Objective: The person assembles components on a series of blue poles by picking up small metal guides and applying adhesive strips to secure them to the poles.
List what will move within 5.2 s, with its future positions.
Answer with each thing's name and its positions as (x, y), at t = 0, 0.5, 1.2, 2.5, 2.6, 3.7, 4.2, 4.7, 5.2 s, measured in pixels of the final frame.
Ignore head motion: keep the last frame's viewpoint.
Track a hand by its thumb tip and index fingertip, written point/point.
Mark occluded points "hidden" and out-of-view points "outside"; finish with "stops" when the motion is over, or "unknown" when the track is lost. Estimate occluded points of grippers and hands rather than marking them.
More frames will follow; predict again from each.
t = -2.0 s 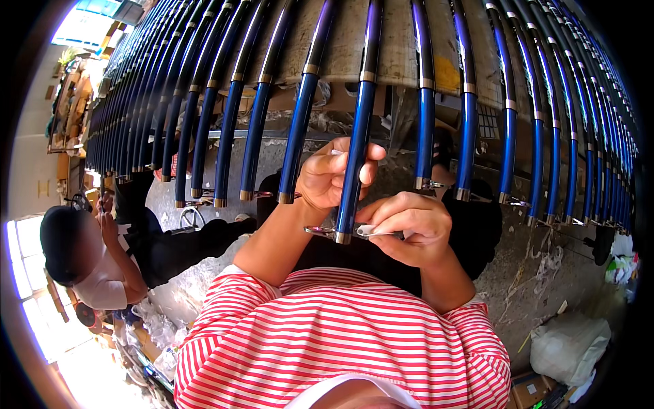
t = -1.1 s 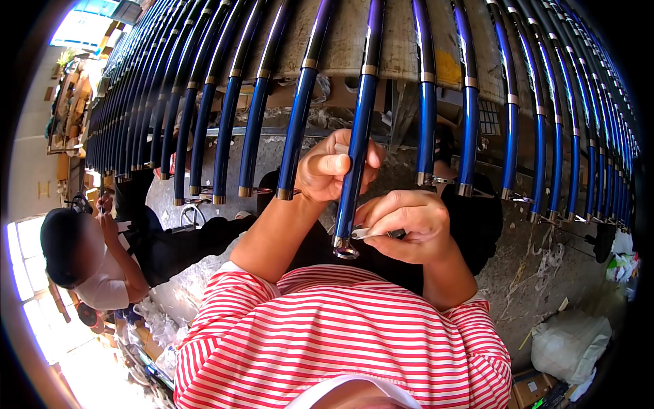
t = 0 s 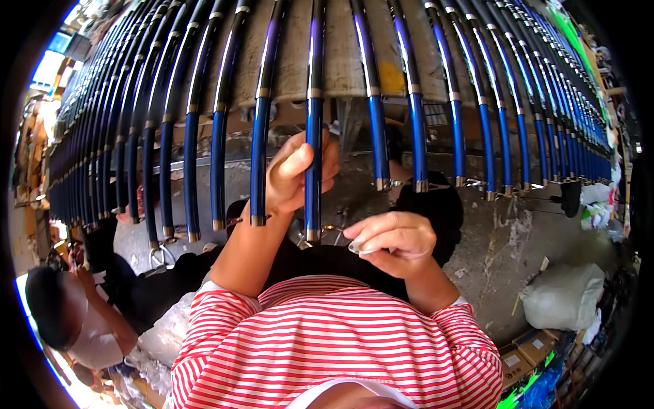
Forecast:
blue telescopic fishing rod: (373, 91) (373, 91) (370, 97) (378, 98) (378, 98) (370, 97) (355, 95) stops
blue telescopic fishing rod: (414, 89) (414, 89) (414, 89) (414, 89) (414, 89) (414, 89) (410, 92) (421, 95) (427, 96)
smudged white folded strip: (358, 248) (374, 255) (405, 243) (385, 249) (385, 249) (403, 237) (436, 232) (430, 239) (420, 242)
small stack of white strips: hidden hidden hidden (352, 193) (352, 193) hidden hidden (386, 183) (389, 182)
left hand: (300, 157)/(312, 164) (312, 132)/(326, 146) (347, 178)/(378, 158) (360, 200)/(380, 189) (360, 201)/(379, 191) (324, 162)/(355, 164) (379, 126)/(406, 123) (381, 192)/(412, 167) (388, 193)/(409, 183)
right hand: (358, 251)/(365, 250) (379, 258)/(380, 256) (402, 248)/(409, 243) (391, 251)/(395, 246) (390, 251)/(395, 246) (405, 239)/(411, 236) (433, 235)/(442, 230) (430, 241)/(437, 237) (427, 244)/(431, 238)

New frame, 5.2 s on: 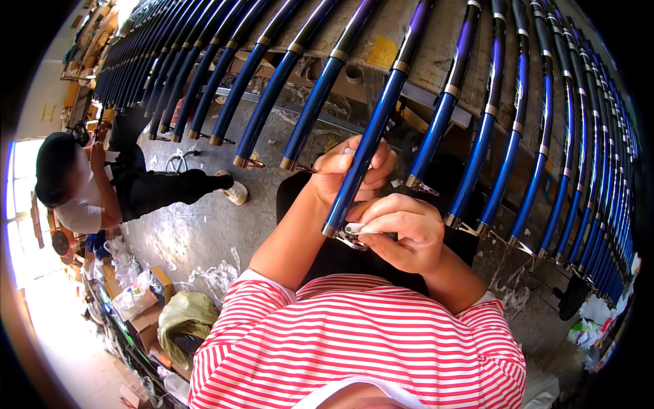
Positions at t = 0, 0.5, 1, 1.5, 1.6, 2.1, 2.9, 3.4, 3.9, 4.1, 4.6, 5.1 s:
smudged white folded strip: (355, 228) (350, 230) (351, 234) (351, 234) (351, 234) (354, 235) (381, 249) (414, 251) (396, 247) (391, 246) (387, 251) (383, 255)
small stack of white strips: (349, 152) (351, 152) (351, 154) hidden hidden hidden hidden hidden (378, 178) (377, 178) (379, 181) (381, 184)
left hand: (336, 158)/(373, 164) (335, 164)/(363, 168) (339, 166)/(367, 168) (344, 173)/(375, 172) (345, 174)/(373, 172) (350, 179)/(372, 172) (340, 113)/(394, 125) (407, 118)/(441, 133) (378, 184)/(419, 180) (380, 185)/(419, 181) (378, 189)/(412, 186) (388, 204)/(401, 198)
right hand: (362, 235)/(367, 230) (361, 234)/(362, 230) (361, 238)/(363, 233) (361, 237)/(364, 234) (360, 237)/(364, 235) (360, 239)/(367, 234) (384, 252)/(391, 253) (412, 253)/(421, 253) (399, 251)/(407, 249) (395, 251)/(402, 249) (392, 255)/(399, 253) (390, 256)/(397, 256)

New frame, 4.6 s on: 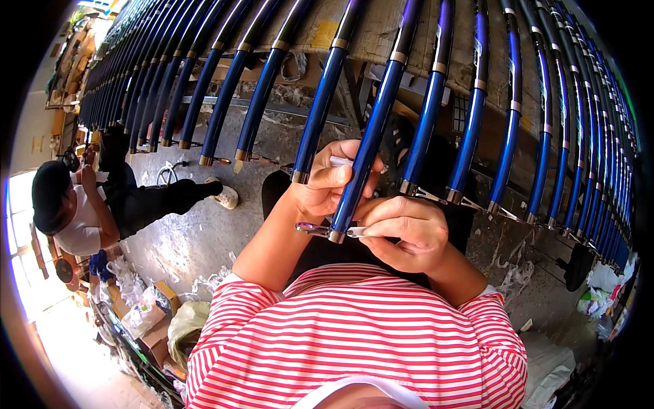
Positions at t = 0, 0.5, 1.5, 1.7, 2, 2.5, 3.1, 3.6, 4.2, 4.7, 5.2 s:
blue telescopic fishing rod: (399, 57) (395, 56) (381, 59) (385, 58) (392, 55) stops
smudged white folded strip: (357, 232) (352, 236) (349, 239) (347, 230) (401, 247) (446, 240) (401, 233) (400, 239) (397, 245) (394, 244) (392, 234)
small stack of white strips: (340, 162) (340, 164) hidden hidden hidden hidden (392, 151) (390, 148) (393, 150) (398, 147) hidden
left hand: (338, 169)/(378, 163) (345, 181)/(366, 176) (349, 199)/(359, 189) (354, 174)/(363, 179) (345, 89)/(371, 133) (401, 123)/(435, 130) (388, 149)/(429, 142) (391, 156)/(429, 151) (395, 167)/(412, 158) (399, 173)/(413, 166) (407, 148)/(411, 155)
right hand: (362, 236)/(368, 232) (360, 237)/(366, 235) (359, 240)/(362, 237) (359, 237)/(363, 233) (403, 248)/(411, 249) (442, 241)/(450, 241) (406, 236)/(416, 235) (407, 243)/(413, 240) (406, 249)/(410, 245) (405, 247)/(408, 243) (404, 243)/(410, 237)

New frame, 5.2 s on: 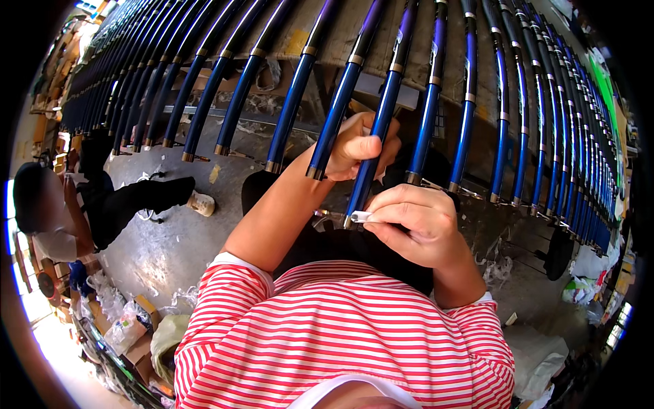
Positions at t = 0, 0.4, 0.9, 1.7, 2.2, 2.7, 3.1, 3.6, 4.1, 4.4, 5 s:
smudged white folded strip: (361, 217) (427, 241) (466, 283) hidden hidden hidden hidden hidden hidden hidden hidden
clean white strip: hidden hidden hidden hidden hidden (428, 268) (443, 262) (438, 261) (419, 249) (418, 225) (433, 215)
small stack of white strips: hidden hidden hidden (392, 203) (417, 251) (425, 251) (410, 262) (400, 269) hidden hidden hidden
left hand: (368, 136)/(374, 147) (336, 132)/(344, 149) (340, 173)/(335, 185) (389, 178)/(407, 191) (414, 228)/(436, 230) (421, 231)/(439, 237) (437, 261)/(434, 255) (428, 264)/(427, 260) (411, 253)/(413, 248) (391, 214)/(391, 204) (384, 111)/(419, 102)
right hand: (372, 225)/(377, 218) (424, 247)/(431, 248) (460, 286)/(461, 288) (486, 248)/(490, 251) (431, 264)/(431, 254) (445, 274)/(447, 268) (450, 260)/(445, 248) (443, 267)/(446, 262) (426, 258)/(429, 252) (424, 232)/(429, 227) (432, 222)/(444, 217)

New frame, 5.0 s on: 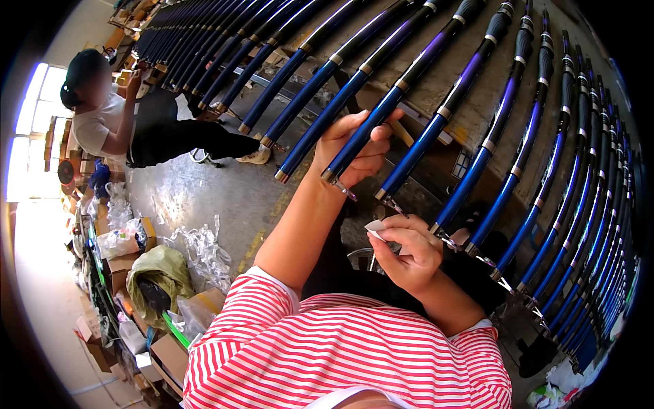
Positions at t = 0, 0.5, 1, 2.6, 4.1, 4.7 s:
clean white strip: (375, 228) (336, 220) (331, 220) (344, 227) (358, 220) (335, 229)
left hand: (356, 111)/(398, 112) (331, 149)/(382, 151) (335, 156)/(382, 150) (332, 148)/(374, 161) (335, 187)/(347, 189) (337, 152)/(380, 152)
right hand: (373, 235)/(384, 234) (337, 232)/(344, 225) (334, 229)/(338, 224) (343, 235)/(352, 229) (354, 226)/(361, 223) (333, 235)/(340, 230)

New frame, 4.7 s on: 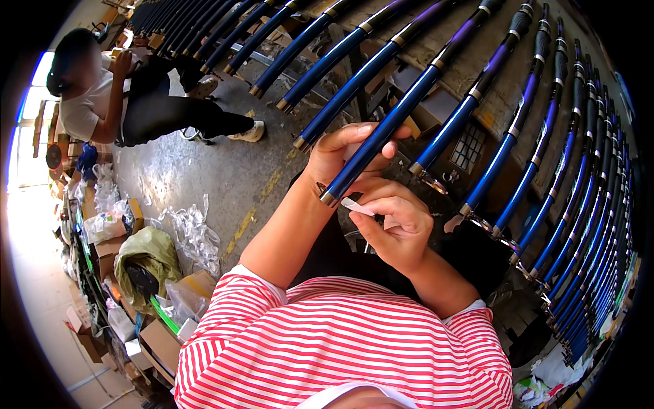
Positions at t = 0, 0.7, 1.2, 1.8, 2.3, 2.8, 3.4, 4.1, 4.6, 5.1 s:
blue telescopic fishing rod: (475, 94) (475, 94) (475, 94) (475, 94) (475, 94) (475, 94) (476, 96) (492, 106) stops
clean white strip: (356, 207) (357, 208) (358, 207) (357, 209) (356, 210) (354, 209) (410, 228) (408, 224) (399, 222) (397, 227)
small stack of white strips: hidden hidden (354, 154) (355, 156) (361, 135) (365, 133) hidden hidden hidden hidden
left hand: (361, 124)/(404, 128) (365, 133)/(404, 134) (361, 133)/(405, 132) (364, 133)/(406, 131) (374, 140)/(406, 139) (372, 143)/(401, 144) (402, 103)/(439, 118) (395, 143)/(437, 149) (401, 157)/(441, 155) (401, 156)/(440, 155)
right hand: (352, 213)/(362, 208) (352, 214)/(361, 207) (357, 212)/(364, 208) (356, 214)/(365, 211) (357, 216)/(365, 212) (355, 216)/(365, 211) (407, 233)/(421, 232) (406, 231)/(419, 229) (399, 231)/(411, 228) (397, 233)/(408, 231)

